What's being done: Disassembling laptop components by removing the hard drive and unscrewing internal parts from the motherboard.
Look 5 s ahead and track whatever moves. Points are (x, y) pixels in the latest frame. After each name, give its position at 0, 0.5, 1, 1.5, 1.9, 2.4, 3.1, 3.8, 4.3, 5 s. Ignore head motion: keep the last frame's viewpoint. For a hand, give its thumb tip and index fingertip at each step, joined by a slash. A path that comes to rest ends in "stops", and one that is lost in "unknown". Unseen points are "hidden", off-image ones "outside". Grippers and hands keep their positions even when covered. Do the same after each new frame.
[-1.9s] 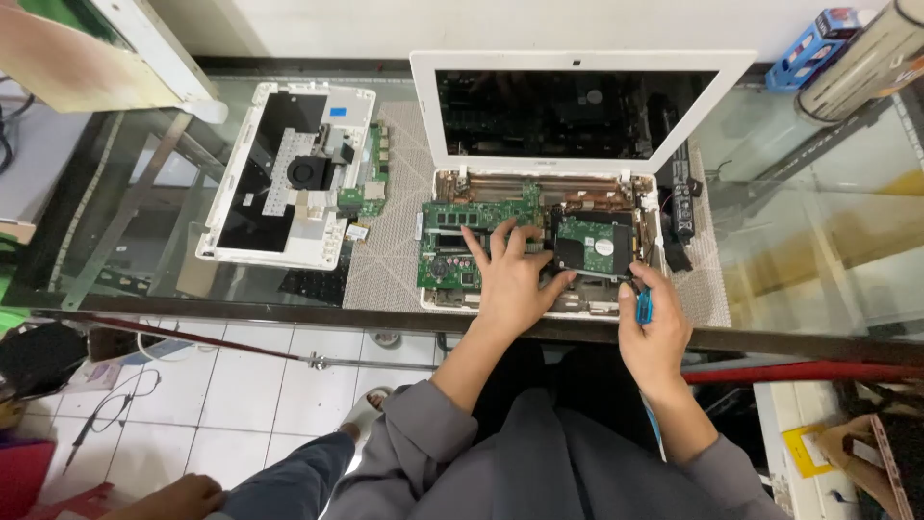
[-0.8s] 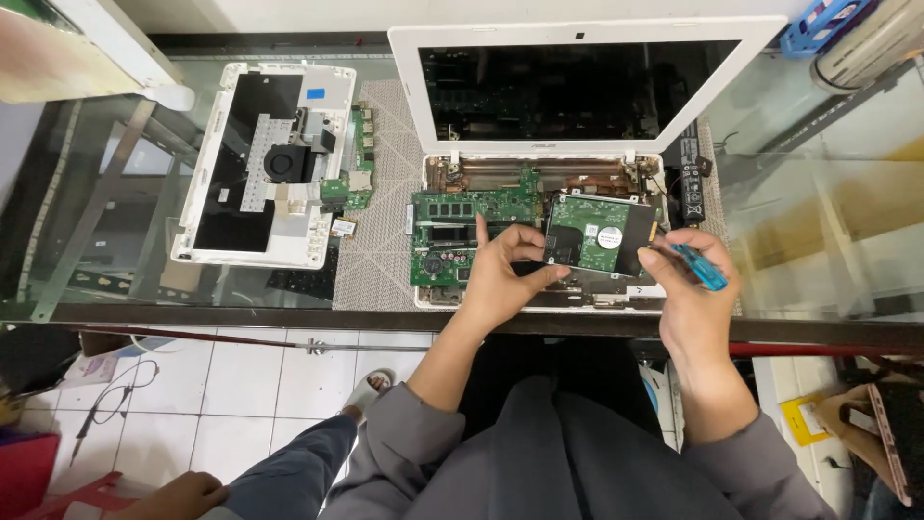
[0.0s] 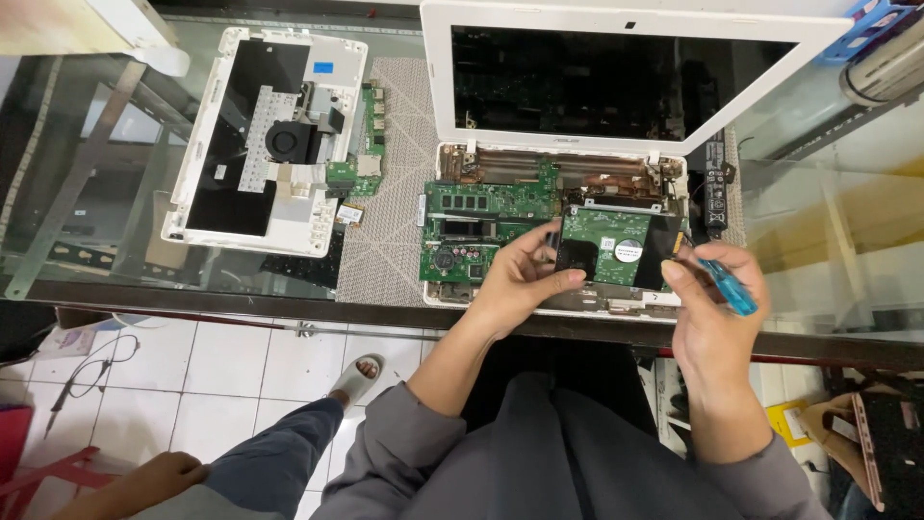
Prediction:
laptop hard drive with green circuit board: (618, 247) (599, 244) (603, 248) (600, 244) (592, 239) (595, 236) (588, 232) stops
blue-handled screwdriver: (720, 279) (755, 250) (731, 261) (639, 268) (621, 258) (620, 261) (636, 262) (640, 263) (637, 263) (630, 260)
left hand: (576, 278)/(563, 219) (563, 260)/(554, 237) stops
right hand: (668, 268)/(701, 255) (731, 240)/(731, 217) (715, 256)/(745, 247) (613, 257)/(632, 250) (600, 250)/(618, 246) (601, 252)/(616, 252) (618, 265)/(644, 254) (626, 265)/(650, 264) (626, 260)/(647, 263) (623, 256)/(640, 254)

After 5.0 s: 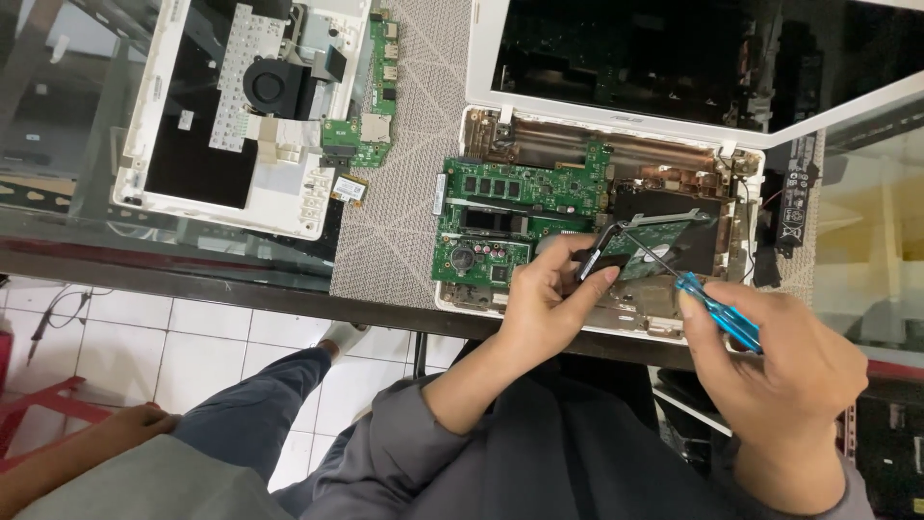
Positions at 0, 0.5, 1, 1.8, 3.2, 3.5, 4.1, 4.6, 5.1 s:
blue-handled screwdriver: (699, 295) (692, 306) (692, 297) (689, 296) (703, 304) (738, 310) (694, 291) stops
right hand: (691, 288)/(713, 289) (678, 303)/(689, 299) (685, 308)/(704, 298) (683, 304)/(700, 294) (687, 308)/(717, 309) (736, 314)/(753, 318) (692, 293)/(705, 299) (682, 294)/(707, 287) (681, 286)/(702, 287)

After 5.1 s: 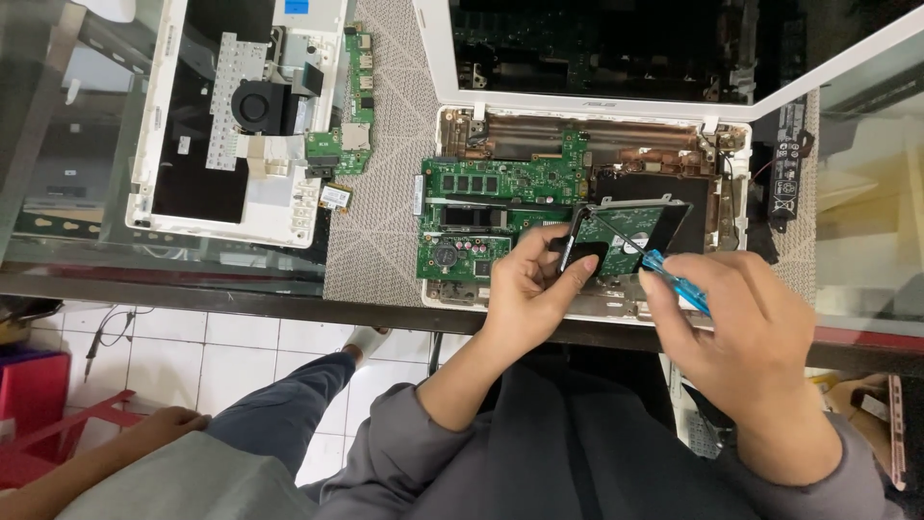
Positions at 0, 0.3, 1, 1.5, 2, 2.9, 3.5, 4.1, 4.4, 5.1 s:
blue-handled screwdriver: (663, 269) (661, 269) (725, 280) (654, 285) (653, 282) (661, 281) stops
right hand: (651, 268)/(672, 267) (649, 270)/(672, 264) (698, 276)/(726, 273) (639, 278)/(654, 280) (638, 274)/(655, 279) (645, 275)/(663, 278) (650, 285)/(684, 279) (655, 286)/(679, 260) (661, 286)/(677, 278) (658, 288)/(671, 295)

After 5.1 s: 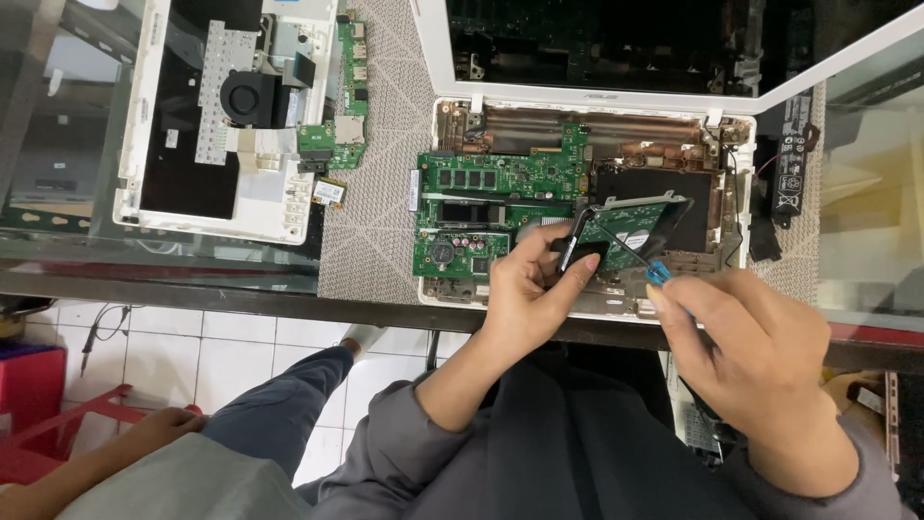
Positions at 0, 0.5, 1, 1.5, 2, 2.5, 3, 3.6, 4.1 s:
blue-handled screwdriver: (660, 276) (661, 272) (660, 275) (660, 280) (661, 278) (662, 278) (860, 281) (707, 245) hidden
left hand: (591, 261)/(576, 235) (591, 262)/(576, 234) (590, 261)/(575, 235) (590, 261)/(576, 235) (590, 261)/(576, 237) (590, 261)/(578, 237) (589, 258)/(573, 231) (592, 260)/(578, 228) (610, 316)/(594, 190)
right hand: (660, 287)/(673, 295) (661, 288)/(680, 287) (660, 289)/(678, 267) (651, 286)/(674, 278) (660, 286)/(672, 276) (667, 277)/(670, 280) (852, 278)/(867, 271) (685, 229)/(676, 222) (677, 233)/(672, 223)

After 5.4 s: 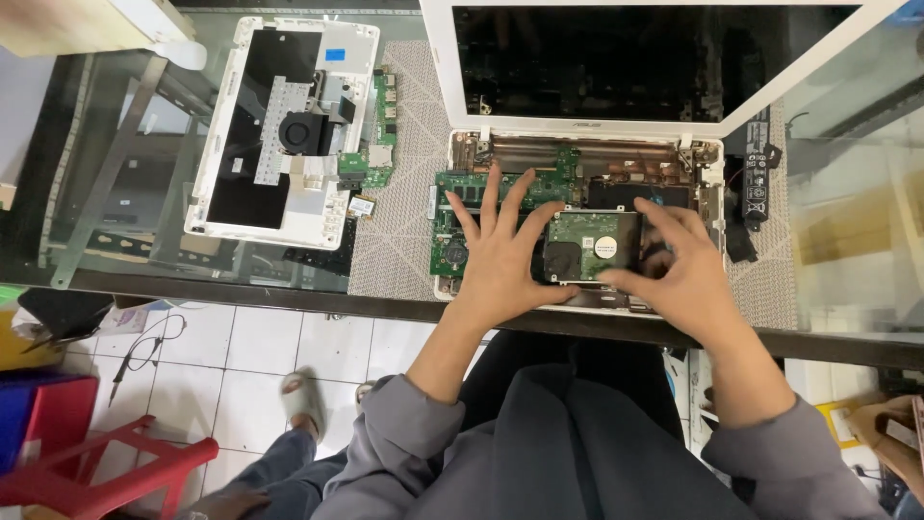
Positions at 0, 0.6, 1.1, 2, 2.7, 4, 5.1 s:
laptop hard drive with green circuit board: (593, 247) (593, 245) (608, 236) (578, 238) (566, 240) (554, 229) (566, 240)
blue-handled screwdriver: (657, 202) (641, 197) (660, 189) (634, 187) (656, 192) (656, 215) (656, 215)
left hand: (581, 288)/(565, 206) (582, 290)/(561, 206) (524, 288)/(513, 211) (563, 282)/(556, 192) (569, 277)/(550, 198) (548, 271)/(531, 193) (553, 281)/(538, 201)
right hand: (603, 276)/(639, 205) (611, 288)/(625, 206) (626, 281)/(640, 199) (600, 283)/(615, 196) (605, 264)/(638, 194) (669, 250)/(657, 235) (660, 255)/(645, 245)

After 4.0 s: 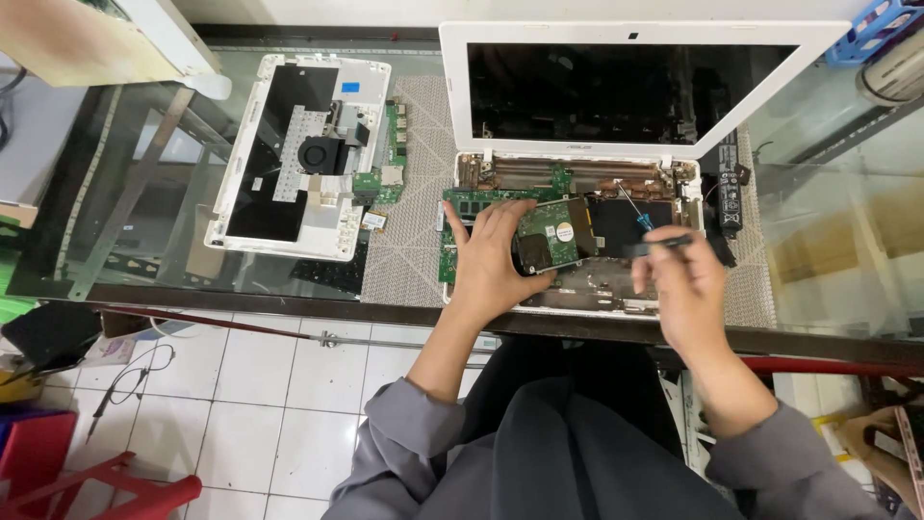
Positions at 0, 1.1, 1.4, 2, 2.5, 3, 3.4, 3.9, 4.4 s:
thin black pry tool: (658, 246) (649, 252) (640, 260) (596, 261) (556, 267) (562, 269) (581, 280) (631, 244) (639, 245)
right hand: (659, 253)/(648, 241) (651, 257)/(637, 249) (637, 269)/(624, 250) (575, 263)/(578, 255) (550, 261)/(548, 261) (551, 269)/(547, 263) (558, 266)/(551, 265) (619, 231)/(607, 227) (631, 242)/(622, 241)

